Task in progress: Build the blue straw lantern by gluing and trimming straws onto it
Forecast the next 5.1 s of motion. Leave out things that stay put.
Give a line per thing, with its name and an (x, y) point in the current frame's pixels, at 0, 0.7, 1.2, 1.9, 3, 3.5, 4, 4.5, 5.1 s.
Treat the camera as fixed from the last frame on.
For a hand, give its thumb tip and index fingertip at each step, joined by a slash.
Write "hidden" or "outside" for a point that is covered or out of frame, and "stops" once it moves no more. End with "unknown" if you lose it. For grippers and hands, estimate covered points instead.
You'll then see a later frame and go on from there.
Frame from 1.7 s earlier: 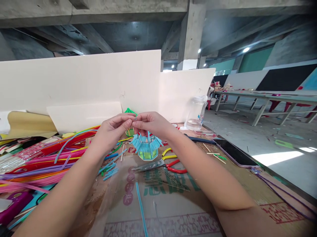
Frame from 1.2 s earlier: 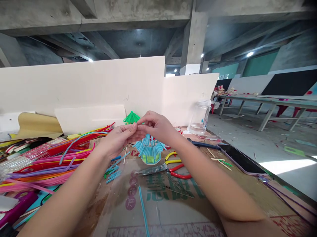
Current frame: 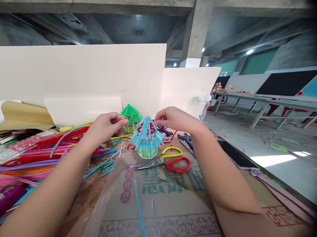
left hand: (129, 121)/(124, 125) (139, 128)/(138, 128) (142, 132)/(138, 135) (143, 135)/(139, 138) (143, 132)/(143, 128) (142, 132)/(142, 130) (142, 131)/(143, 130) (149, 141)/(154, 140) (134, 125)/(128, 133)
right hand: (157, 123)/(156, 127) (143, 111)/(146, 117) (155, 137)/(157, 138) (154, 132)/(152, 132) (155, 131)/(154, 132) (149, 138)/(151, 139) (153, 134)/(151, 136) (150, 141)/(148, 140) (153, 134)/(149, 128)

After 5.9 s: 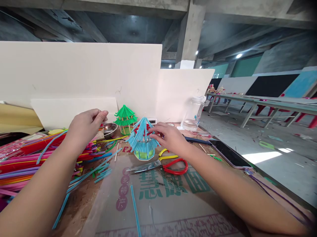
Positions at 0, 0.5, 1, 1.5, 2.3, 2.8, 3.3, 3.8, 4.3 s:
blue straw lantern: (144, 139) (144, 139) (143, 139) (140, 140) (140, 140) (139, 140) stops
left hand: (109, 115)/(106, 119) (138, 133)/(138, 125) (140, 137)/(139, 133) unknown
right hand: (151, 135)/(149, 133) (148, 138)/(147, 137) (152, 133)/(151, 135) (150, 137)/(149, 133) (149, 142)/(148, 139) (148, 142)/(148, 139) (148, 142)/(148, 139) (143, 143)/(141, 139) (146, 136)/(143, 137)

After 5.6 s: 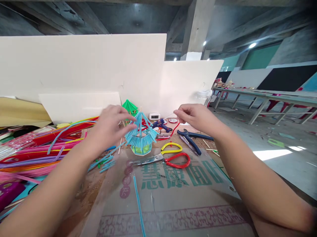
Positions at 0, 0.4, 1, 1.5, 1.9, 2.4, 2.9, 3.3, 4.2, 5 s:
blue straw lantern: (141, 134) (141, 134) (140, 134) (141, 133) (141, 132) (141, 132) (137, 133) (138, 132) hidden (131, 133)
long blue straw: (139, 205) (139, 205) (139, 205) (139, 205) (139, 205) (139, 205) (139, 205) (139, 205) (139, 205) (121, 175)
left hand: (135, 126)/(135, 122) (140, 127)/(136, 111) (139, 128)/(135, 115) (139, 128)/(135, 115) (142, 128)/(138, 111) (143, 130)/(136, 112) (142, 131)/(139, 114) (142, 131)/(138, 114) unknown
right hand: (175, 113)/(180, 121) (148, 146)/(148, 146) (147, 145)/(148, 147) (172, 113)/(170, 118) (173, 114)/(171, 117) (155, 125)/(152, 125) (142, 122)/(142, 120) (149, 114)/(149, 118) (160, 123)/(158, 123) (147, 156)/(141, 158)

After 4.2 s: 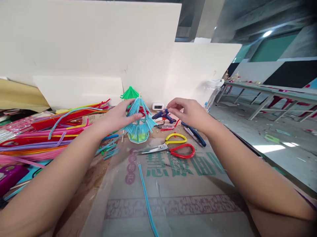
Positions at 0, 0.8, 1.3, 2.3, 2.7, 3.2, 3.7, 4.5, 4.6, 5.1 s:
blue straw lantern: hidden (137, 122) (137, 119) (137, 122) (143, 125) (140, 124) (136, 122) stops
long blue straw: (147, 199) (126, 163) (148, 117) (150, 114) (155, 118) (170, 108) (175, 148) stops
dark blue hot glue gun: (161, 115) (161, 115) (161, 115) (161, 115) (161, 115) (161, 115) (161, 115) (166, 111) (168, 105) (175, 101)
right hand: (169, 113)/(166, 112) (154, 146)/(148, 148) (155, 121)/(155, 123) (157, 116)/(151, 114) (147, 126)/(148, 119) (163, 109)/(165, 114) (160, 117)/(159, 115) (165, 117)/(167, 117) (166, 112)/(166, 113) (165, 112)/(163, 110)

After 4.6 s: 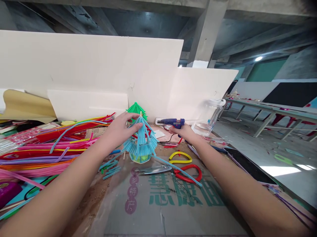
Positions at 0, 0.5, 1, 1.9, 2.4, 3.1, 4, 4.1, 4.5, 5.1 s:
dark blue hot glue gun: (173, 122) (185, 125) (184, 130) (183, 131) (184, 132) (185, 131) (188, 130) (187, 130) stops
left hand: (142, 123)/(140, 117) (144, 124)/(142, 119) (146, 125)/(144, 119) stops
right hand: (170, 128)/(170, 129) (171, 132)/(169, 128) (169, 136)/(167, 134) (167, 137)/(168, 135) (166, 138)/(166, 134) (166, 138)/(168, 135) (169, 138)/(165, 132) stops

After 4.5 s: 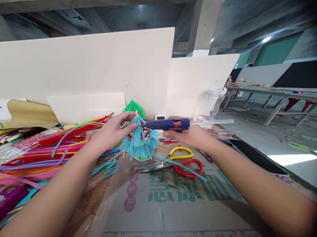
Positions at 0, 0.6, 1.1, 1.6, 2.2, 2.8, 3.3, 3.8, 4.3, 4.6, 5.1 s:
dark blue hot glue gun: (169, 124) (168, 125) (169, 125) (168, 126) (168, 128) (168, 132) stops
right hand: (162, 133)/(161, 128) (162, 135)/(160, 130) (160, 134)/(160, 127) (160, 135)/(163, 130) (161, 137)/(161, 130) (164, 144)/(157, 132) (164, 144)/(159, 133) (164, 144)/(159, 130) (162, 143)/(159, 135) (161, 143)/(159, 135) (162, 143)/(158, 132)

